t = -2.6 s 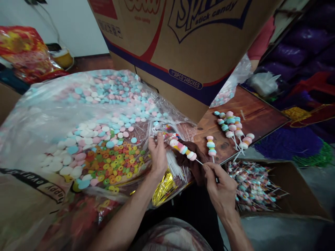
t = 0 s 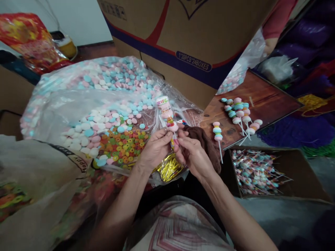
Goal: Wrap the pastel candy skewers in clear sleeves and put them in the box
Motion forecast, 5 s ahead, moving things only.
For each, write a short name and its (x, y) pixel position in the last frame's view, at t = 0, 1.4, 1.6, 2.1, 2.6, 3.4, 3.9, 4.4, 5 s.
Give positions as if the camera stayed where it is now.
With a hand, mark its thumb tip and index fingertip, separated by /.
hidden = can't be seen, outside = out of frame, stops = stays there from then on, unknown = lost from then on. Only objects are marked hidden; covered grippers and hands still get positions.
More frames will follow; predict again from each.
pastel candy skewer: (169, 119) (156, 117) (154, 117) (157, 117) (177, 118) (190, 118) (199, 122) (193, 119) (204, 125)
clear printed candy sleeve: (168, 117) (156, 117) (154, 117) (157, 117) (177, 118) (190, 118) (199, 122) (193, 119) (204, 123)
gold twist tie: hidden hidden hidden (166, 134) (170, 130) (185, 135) (190, 136) (189, 133) (202, 138)
left hand: (179, 132)/(181, 132) (157, 129)/(152, 129) (155, 130)/(151, 129) (157, 129)/(153, 129) (172, 131)/(169, 134) (185, 132)/(182, 136) (193, 136)/(194, 137) (190, 133)/(188, 134) (195, 131)/(200, 147)
right hand: (177, 137)/(176, 150) (171, 137)/(169, 138) (169, 141)/(167, 141) (171, 137)/(169, 138) (174, 133)/(171, 133) (189, 133)/(189, 137) (191, 135)/(191, 138) (196, 138)/(188, 134) (208, 137)/(205, 142)

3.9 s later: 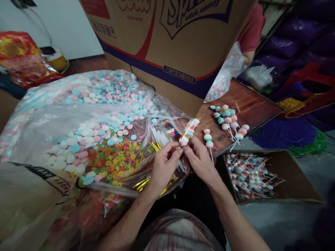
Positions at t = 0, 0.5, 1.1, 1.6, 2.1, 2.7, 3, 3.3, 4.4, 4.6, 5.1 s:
pastel candy skewer: (189, 132) (182, 129) (193, 136) (214, 143) hidden hidden hidden hidden hidden hidden hidden
clear printed candy sleeve: (189, 132) (182, 129) (193, 134) (214, 142) hidden hidden hidden hidden hidden hidden hidden
gold twist tie: (181, 146) (179, 143) (191, 150) (215, 163) hidden hidden hidden hidden hidden hidden hidden
clear printed candy sleeve: hidden hidden hidden hidden (169, 132) (169, 132) (170, 130) (174, 127) (185, 132) (180, 132) (167, 126)
left hand: (184, 147)/(184, 147) (181, 144)/(179, 144) (184, 142)/(191, 158) (209, 154)/(202, 147) (189, 137)/(184, 144) (170, 131)/(169, 129) (170, 127)/(170, 128) (178, 135)/(182, 133) (181, 128)/(176, 130) (174, 126)/(171, 128) (163, 123)/(161, 127)
right hand: (182, 146)/(183, 148) (187, 148)/(179, 145) (197, 148)/(195, 153) (215, 166)/(213, 171) (214, 153)/(212, 146) (191, 147)/(196, 154) (192, 145)/(194, 145) (184, 134)/(180, 137) (212, 130)/(208, 138) (231, 128)/(232, 128) (229, 132)/(226, 133)

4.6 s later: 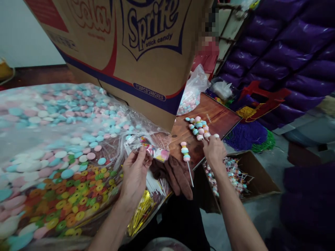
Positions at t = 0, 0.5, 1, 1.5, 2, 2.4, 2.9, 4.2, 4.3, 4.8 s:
pastel candy skewer: (199, 125) (199, 125) (165, 155) (163, 159) (162, 165) (163, 162) (155, 163) (161, 168) (161, 169) (159, 164)
clear printed candy sleeve: (154, 152) (141, 147) (140, 149) (142, 150) (143, 152) (144, 150) (142, 148) (146, 153) (146, 153) (146, 150)
left hand: (147, 147)/(145, 149) (136, 145)/(134, 148) (131, 147)/(130, 152) (133, 146)/(134, 149) (136, 146)/(136, 149) (139, 148)/(140, 147) (136, 147)/(138, 147) (141, 148)/(141, 151) (141, 149)/(141, 153) (140, 148)/(141, 150)
right hand: (205, 139)/(206, 139) (204, 143)/(202, 144) (189, 170)/(186, 171) (191, 170)/(188, 171) (192, 172)/(189, 174) (192, 172)/(189, 173) (182, 180)/(180, 183) (191, 177)/(189, 181) (192, 177)/(189, 181) (189, 180)/(185, 181)

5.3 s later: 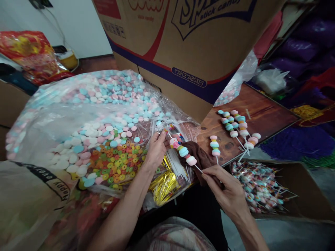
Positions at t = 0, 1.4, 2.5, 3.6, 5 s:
pastel candy skewer: (183, 151) (190, 150) (181, 149) (177, 146) (191, 128)
clear printed candy sleeve: (169, 137) (164, 133) (168, 139) (170, 142) (165, 144)
left hand: (169, 129)/(168, 133) (164, 126)/(163, 126) (174, 137)/(173, 136) (174, 141)/(174, 137) (166, 141)/(163, 142)
right hand: (206, 175)/(202, 176) (207, 175)/(205, 178) (200, 172)/(197, 174) (183, 160)/(180, 165) (182, 146)/(182, 154)

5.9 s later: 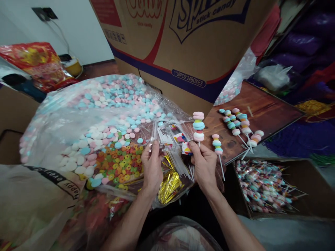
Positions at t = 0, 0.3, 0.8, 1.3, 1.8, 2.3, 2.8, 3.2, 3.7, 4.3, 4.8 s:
pastel candy skewer: (198, 126) (197, 128) (196, 127) (197, 153) (191, 158) (190, 157) (189, 158) (188, 155) (186, 155) (182, 155) (182, 154)
clear printed candy sleeve: (171, 146) (170, 147) (174, 143) (169, 140) (168, 143) (168, 143) (170, 145) (171, 144) (173, 146) (176, 145) (178, 143)
left hand: (160, 140)/(160, 143) (155, 137)/(156, 144) (162, 138)/(160, 140) (157, 134)/(159, 136) (159, 133)/(159, 137) (158, 135)/(158, 139) (161, 137)/(162, 142) (161, 136)/(165, 139) (175, 136)/(178, 143) (173, 139)/(177, 143) (176, 140)/(179, 143)
right hand: (191, 143)/(196, 156) (189, 144)/(194, 158) (195, 144)/(194, 156) (210, 174)/(205, 173) (210, 176)/(206, 174) (208, 174)/(205, 172) (206, 173)/(201, 174) (204, 170)/(200, 171) (205, 168)/(200, 166) (193, 171)/(191, 178) (191, 172)/(190, 180)

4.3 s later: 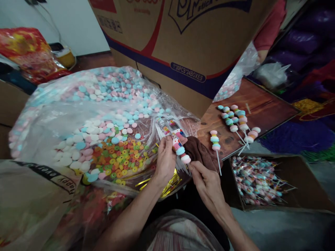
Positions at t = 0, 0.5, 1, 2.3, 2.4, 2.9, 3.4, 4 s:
left hand: (172, 135)/(175, 138) (174, 135)/(177, 138) (183, 138)/(184, 141) (183, 139)/(185, 143) (184, 139)/(184, 143) (176, 134)/(182, 143) (181, 136)/(190, 144) (176, 133)/(180, 139)
right hand: (191, 166)/(188, 173) (189, 167)/(188, 175) (188, 163)/(188, 172) (187, 165)/(187, 173) (186, 166)/(187, 175) (188, 165)/(187, 173) (189, 162)/(188, 171) (181, 159)/(182, 149)

